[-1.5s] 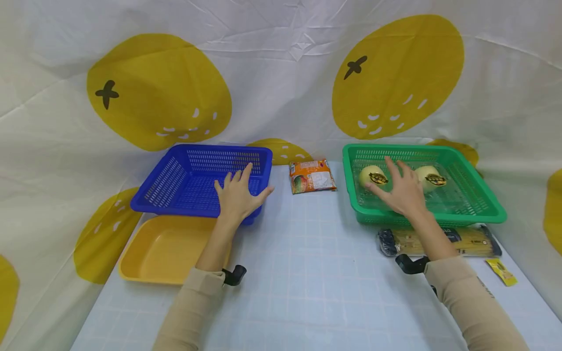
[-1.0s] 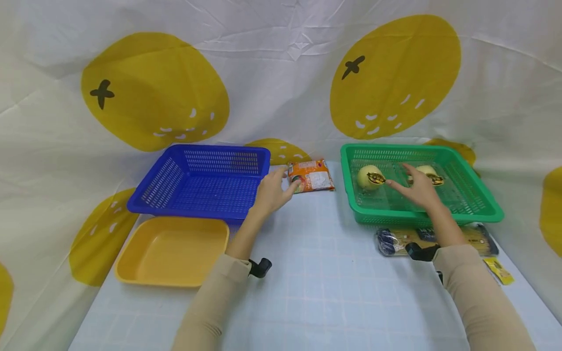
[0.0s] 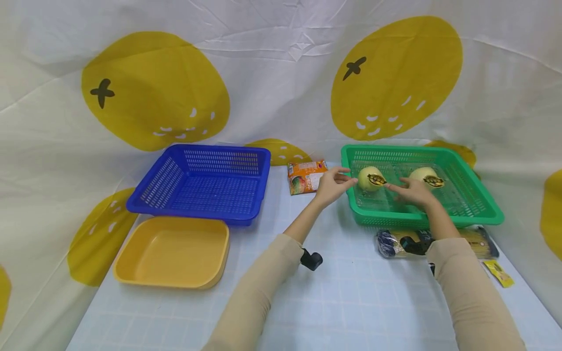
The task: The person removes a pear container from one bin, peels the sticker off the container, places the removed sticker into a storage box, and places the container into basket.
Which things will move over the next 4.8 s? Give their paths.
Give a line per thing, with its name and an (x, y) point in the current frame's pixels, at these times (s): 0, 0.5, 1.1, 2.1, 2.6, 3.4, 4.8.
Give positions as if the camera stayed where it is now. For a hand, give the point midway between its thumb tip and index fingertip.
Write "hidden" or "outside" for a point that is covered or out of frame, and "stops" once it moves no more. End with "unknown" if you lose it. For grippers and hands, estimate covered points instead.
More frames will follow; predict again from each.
clear plastic container with a pear: (374, 186) (374, 186) (375, 183) (383, 172) (384, 171) (377, 171) (339, 192)
black and gold oval sticker: (377, 179) (377, 179) (374, 175) (386, 163) (385, 163) (377, 163) (339, 188)
left hand: (355, 175) (376, 177) (379, 180) (370, 170) (366, 171) (354, 172) (314, 201)
right hand: (395, 181) (394, 188) (395, 180) (413, 172) (414, 172) (405, 175) (367, 203)

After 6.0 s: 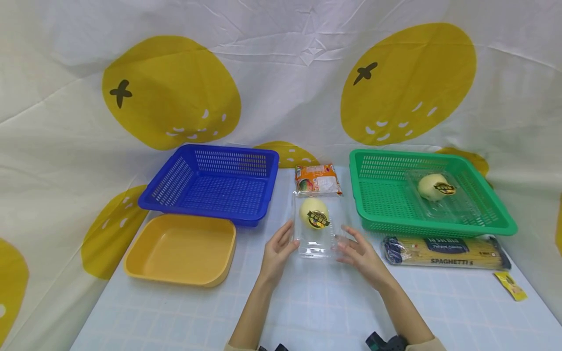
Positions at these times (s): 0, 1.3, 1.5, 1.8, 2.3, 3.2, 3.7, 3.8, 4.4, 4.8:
clear plastic container with a pear: (316, 222) (312, 235) stops
black and gold oval sticker: (318, 219) (312, 232) stops
left hand: (294, 233) (288, 245) (288, 245) (288, 245) (288, 245) (294, 221) (309, 219) (309, 220) (311, 225) (312, 228)
right hand: (342, 237) (334, 250) (334, 248) (335, 243) (335, 231) stops

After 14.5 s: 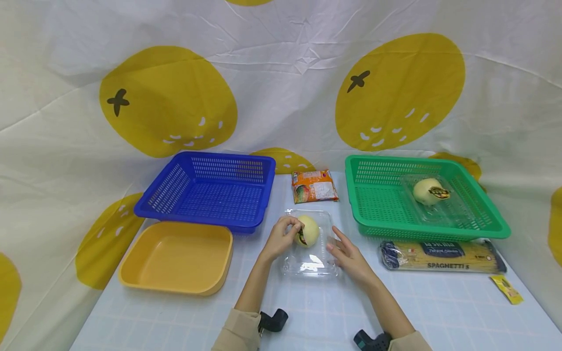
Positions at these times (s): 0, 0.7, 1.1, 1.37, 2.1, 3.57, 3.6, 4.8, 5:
black and gold oval sticker: (302, 237) (300, 236) (299, 235) (299, 235) (298, 233) (301, 229) (300, 228) (201, 240) (181, 242)
left hand: (300, 228) (299, 228) (299, 227) (299, 227) (298, 228) (294, 225) (293, 225) (187, 237) (167, 239)

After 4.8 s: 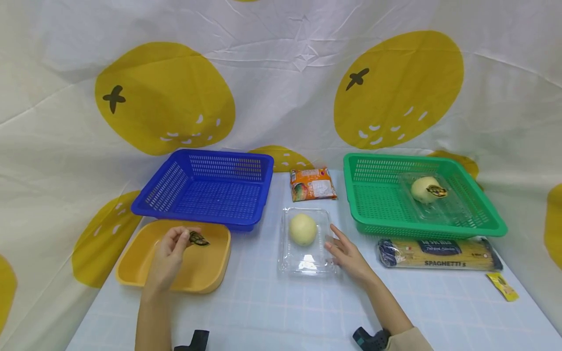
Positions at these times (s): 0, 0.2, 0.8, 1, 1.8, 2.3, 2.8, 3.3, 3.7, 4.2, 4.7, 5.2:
black and gold oval sticker: (198, 239) (179, 240) (160, 245) (163, 251) stops
left hand: (185, 235) (164, 237) (145, 244) (149, 248) (155, 249) (158, 245) (158, 241) (158, 243) (154, 238) (155, 228) (189, 227) (239, 237)

